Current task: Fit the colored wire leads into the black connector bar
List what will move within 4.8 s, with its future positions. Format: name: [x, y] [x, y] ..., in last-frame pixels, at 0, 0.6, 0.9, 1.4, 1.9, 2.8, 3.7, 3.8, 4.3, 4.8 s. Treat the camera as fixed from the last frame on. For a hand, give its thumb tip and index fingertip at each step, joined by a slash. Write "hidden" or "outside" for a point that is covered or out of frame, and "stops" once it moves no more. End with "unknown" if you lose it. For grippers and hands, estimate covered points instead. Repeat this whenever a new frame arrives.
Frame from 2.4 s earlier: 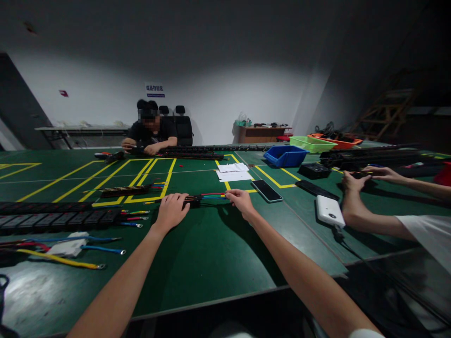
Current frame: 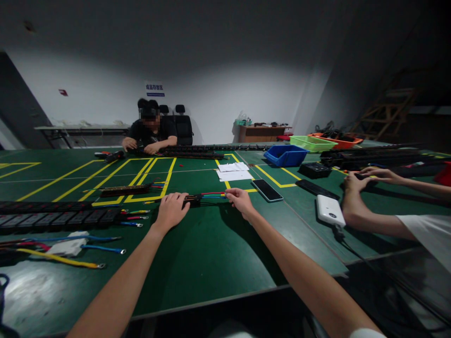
right hand: [226, 195]/[224, 192] [226, 195]/[224, 191] [225, 194]/[224, 192] [226, 196]/[226, 193] [226, 195]/[226, 194] [226, 194]/[225, 192] [227, 196]/[226, 192] [228, 196]/[226, 192] [229, 193]/[228, 195] [226, 195]/[228, 201]

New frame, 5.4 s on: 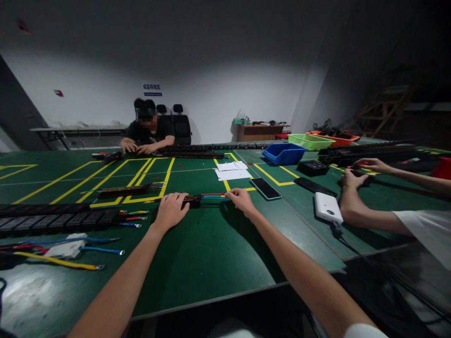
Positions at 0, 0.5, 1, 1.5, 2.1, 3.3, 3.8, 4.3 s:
right hand: [227, 194]/[227, 197] [227, 196]/[227, 200] [226, 196]/[229, 202] [227, 194]/[229, 201] [226, 194]/[227, 198] [227, 195]/[228, 202] [229, 190]/[225, 197] [234, 186]/[230, 191]

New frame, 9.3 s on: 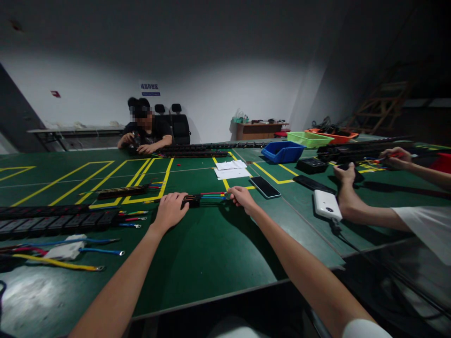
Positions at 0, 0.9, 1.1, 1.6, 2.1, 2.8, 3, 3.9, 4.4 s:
right hand: [228, 191]/[228, 193] [224, 193]/[226, 189] [223, 194]/[226, 190] [226, 194]/[225, 190] [224, 190]/[226, 197] [227, 190]/[230, 201] [224, 193]/[229, 203] [225, 192]/[230, 200] [224, 190]/[231, 197]

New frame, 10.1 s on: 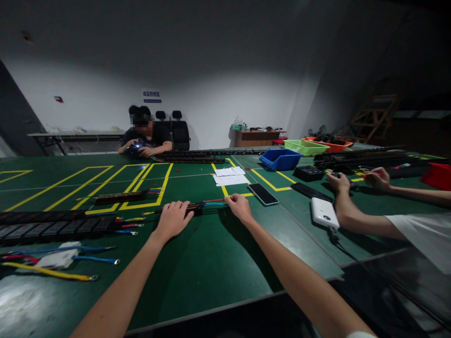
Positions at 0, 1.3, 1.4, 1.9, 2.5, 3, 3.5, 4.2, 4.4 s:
right hand: [226, 197]/[228, 204] [227, 192]/[228, 196] [226, 194]/[227, 196] [229, 196]/[229, 201] [228, 198]/[227, 203] [228, 192]/[226, 193] [230, 194]/[231, 203] stops

